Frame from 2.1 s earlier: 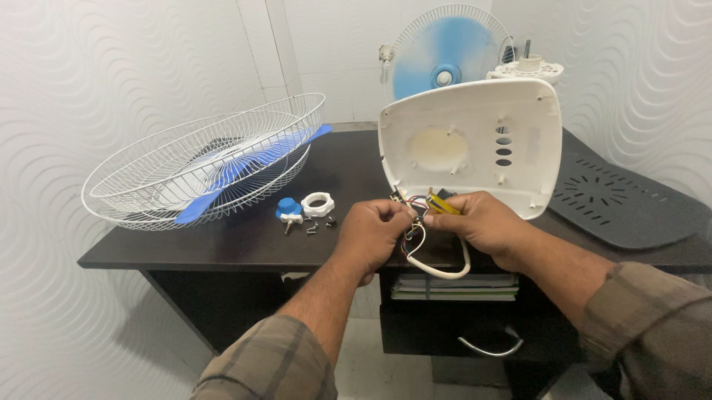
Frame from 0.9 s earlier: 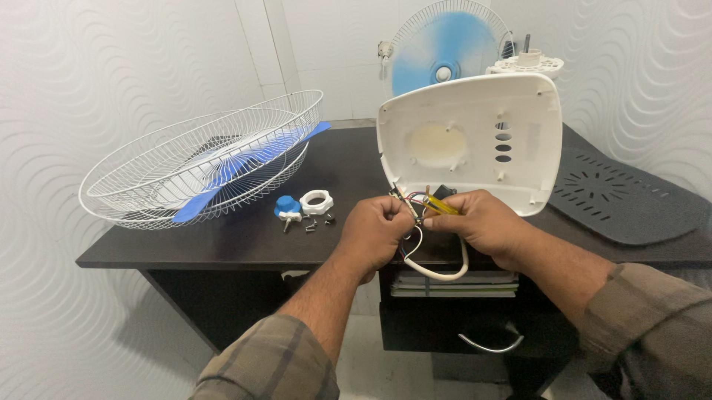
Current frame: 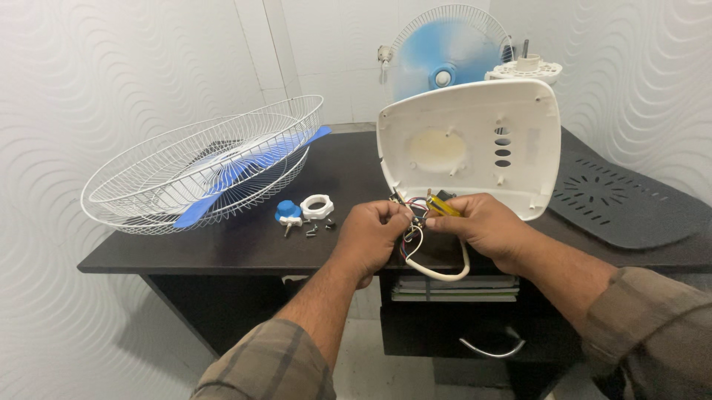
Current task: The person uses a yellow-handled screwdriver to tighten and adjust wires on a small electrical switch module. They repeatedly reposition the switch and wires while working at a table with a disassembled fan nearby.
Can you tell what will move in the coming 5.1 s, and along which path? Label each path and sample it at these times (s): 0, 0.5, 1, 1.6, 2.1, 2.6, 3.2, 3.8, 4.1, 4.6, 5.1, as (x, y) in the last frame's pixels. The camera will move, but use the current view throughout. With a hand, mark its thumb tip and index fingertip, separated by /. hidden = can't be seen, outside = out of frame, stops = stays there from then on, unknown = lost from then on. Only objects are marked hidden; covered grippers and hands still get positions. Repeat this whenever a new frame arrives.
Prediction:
yellow-handled screwdriver: (444, 207) (442, 205) (441, 211) (442, 205) (450, 202) (448, 200) (449, 198) (445, 196) (452, 189) (453, 190) (450, 197)
blue-button switch module with wires: (405, 209) (407, 211) (406, 210) (402, 211) (400, 211) (400, 211) (387, 206) stops
left hand: (409, 215)/(413, 222) (410, 216)/(414, 217) (406, 217)/(412, 223) (387, 206)/(363, 196) (395, 216)/(395, 221) (396, 216)/(380, 204) (373, 194)/(372, 188) (372, 186)/(389, 187) (376, 186)/(389, 187) (415, 200)/(392, 192) (420, 205)/(395, 192)
right hand: (429, 224)/(424, 226) (429, 221)/(424, 226) (428, 226)/(426, 230) (430, 222)/(424, 221) (435, 214)/(427, 208) (436, 214)/(427, 209) (435, 210)/(425, 207) (433, 208)/(429, 212) (438, 202)/(430, 205) (440, 203)/(433, 202) (435, 212)/(419, 202)

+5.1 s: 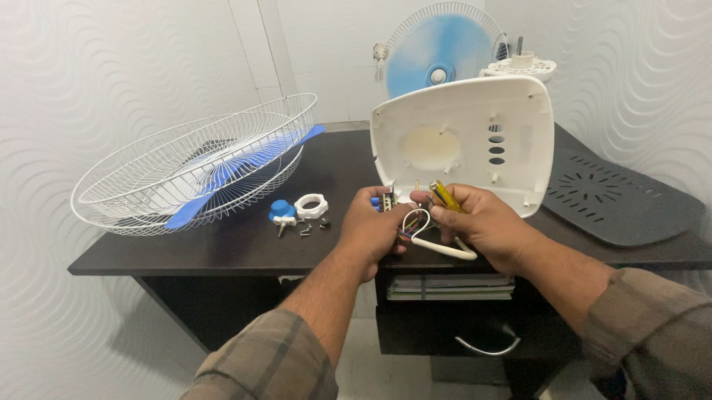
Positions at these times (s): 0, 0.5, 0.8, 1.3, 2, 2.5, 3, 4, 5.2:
blue-button switch module with wires: (388, 206) (395, 209) (395, 207) (398, 208) (403, 205) stops
left hand: (417, 205)/(391, 192) (393, 206)/(396, 196) (394, 203)/(401, 204) (387, 201)/(382, 195) (399, 202)/(387, 189) (400, 203)/(387, 188) (396, 200)/(394, 194) (405, 201)/(400, 199) (424, 216)/(410, 200)
right hand: (431, 212)/(416, 202) (419, 219)/(419, 218) (422, 212)/(418, 211) (422, 211)/(419, 204) (423, 203)/(420, 210) (422, 207)/(418, 205) (419, 211)/(419, 208) (420, 208)/(417, 207) (423, 213)/(419, 219)

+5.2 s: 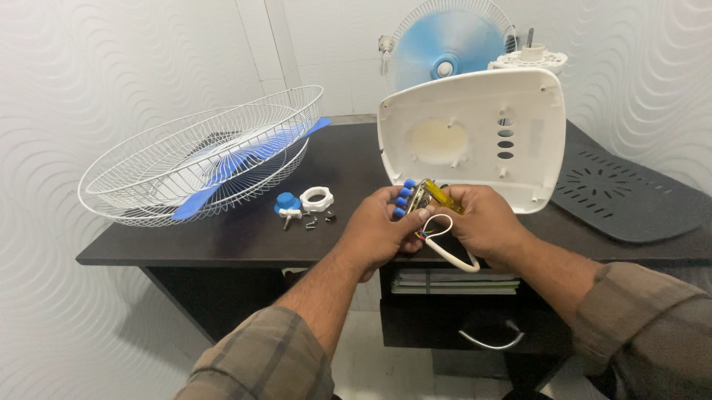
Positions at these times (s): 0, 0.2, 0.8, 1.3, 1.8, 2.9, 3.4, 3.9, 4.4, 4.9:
yellow-handled screwdriver: (442, 197) (441, 196) (443, 189) (453, 179) (455, 182) (459, 188) (451, 187) stops
left hand: (430, 212)/(416, 195) (429, 212)/(415, 195) (415, 204)/(405, 194) (410, 201)/(406, 197) (409, 198)/(409, 195) (416, 204)/(402, 196) (419, 209)/(411, 198) (426, 212)/(406, 199) stops
right hand: (429, 208)/(425, 214) (428, 208)/(424, 212) (431, 206)/(429, 200) (444, 195)/(441, 196) (439, 200)/(433, 191) (432, 201)/(424, 191) (432, 201)/(425, 209) stops

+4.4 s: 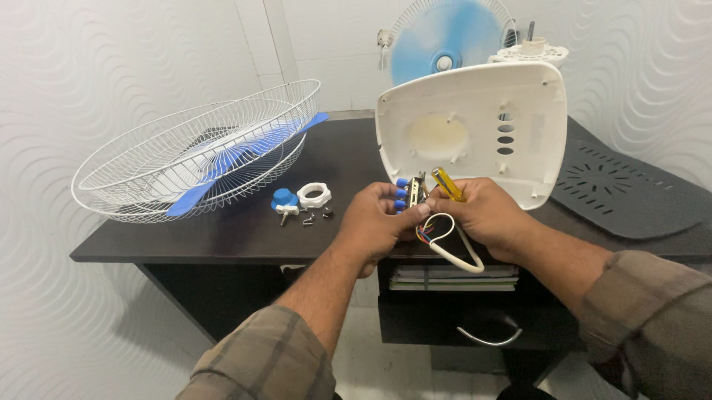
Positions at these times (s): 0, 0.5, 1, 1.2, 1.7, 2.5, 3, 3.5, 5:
blue-button switch module with wires: (413, 193) (414, 195) (409, 190) (403, 186) (394, 180) (404, 191) (403, 191) (415, 194) (405, 200)
left hand: (427, 207)/(410, 195) (428, 211)/(415, 197) (424, 207)/(402, 193) (413, 202)/(392, 187) (382, 186)/(403, 178) (411, 226)/(399, 172) (418, 220)/(398, 171) (416, 218)/(414, 182) (409, 220)/(395, 197)
right hand: (428, 204)/(428, 210) (429, 200)/(427, 208) (436, 192)/(429, 199) (438, 191)/(432, 196) (431, 198)/(429, 205) (431, 204)/(428, 207) (438, 196)/(435, 198) (438, 195)/(436, 201) (432, 203)/(434, 205)

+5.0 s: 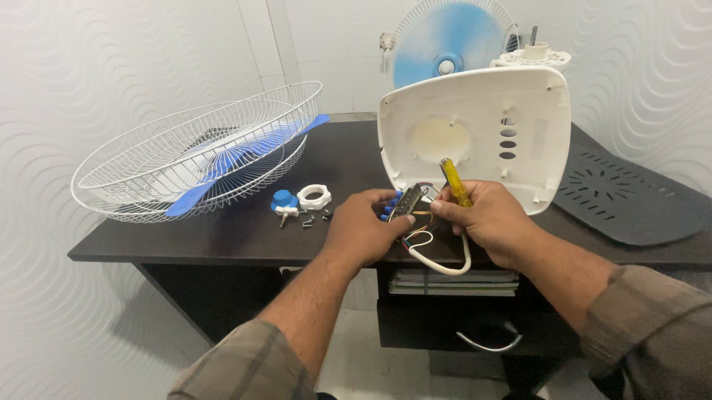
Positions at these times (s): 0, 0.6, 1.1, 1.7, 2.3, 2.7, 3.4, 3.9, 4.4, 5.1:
yellow-handled screwdriver: (455, 183) (453, 186) (433, 202) stops
blue-button switch module with wires: (406, 203) (405, 203) (405, 217) (405, 215) (405, 219) (406, 217) (406, 217) (403, 216) (404, 216) (411, 213)
left hand: (410, 223)/(396, 200) (392, 224)/(391, 218) (390, 221)/(398, 220) (386, 211)/(394, 216) (394, 213)/(391, 218) (390, 210)/(387, 222) (387, 209)/(386, 217) (382, 203)/(395, 212) (382, 208)/(387, 198) (390, 217)/(384, 214)
right hand: (433, 206)/(436, 209) (429, 216)/(442, 192) (425, 223)/(422, 197) (427, 219)/(427, 207) (426, 221)/(425, 207) (425, 221)/(425, 207) (425, 222)/(428, 211) (426, 220)/(424, 207) (428, 221)/(430, 210) (424, 224)/(435, 216)

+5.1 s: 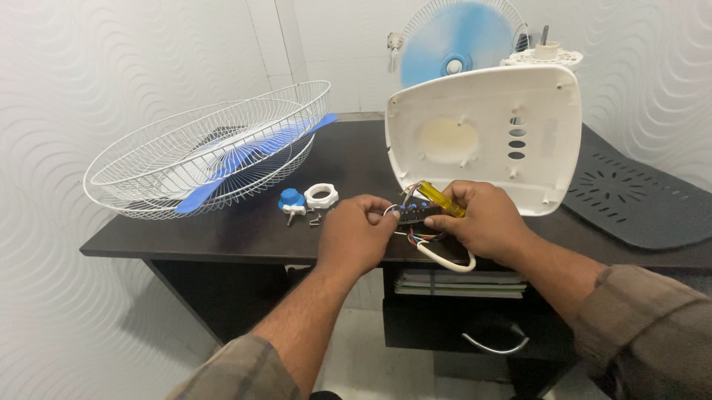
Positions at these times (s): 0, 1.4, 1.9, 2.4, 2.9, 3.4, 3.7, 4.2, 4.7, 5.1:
yellow-handled screwdriver: (441, 199) (443, 196) (448, 193) (447, 194) (454, 184) (455, 185) (452, 191) (458, 186) (493, 170) (481, 175)
blue-button switch module with wires: (416, 212) (418, 214) (415, 211) (423, 224) (431, 214) (435, 221) (433, 227) (433, 223) (417, 206) (403, 188)
left hand: (395, 216)/(390, 213) (399, 202)/(391, 205) (394, 204)/(393, 206) (420, 212)/(416, 221) (427, 195)/(419, 202) (437, 196)/(428, 203) (431, 204)/(430, 217) (429, 205)/(426, 217) (394, 187)/(398, 198) (370, 184)/(383, 193)
right hand: (429, 223)/(440, 215) (433, 222)/(442, 214) (433, 216)/(440, 202) (433, 208)/(431, 209) (443, 203)/(431, 203) (443, 204)/(435, 211) (444, 211)/(438, 219) (440, 202)/(431, 195) (457, 189)/(468, 194) (460, 179)/(452, 190)

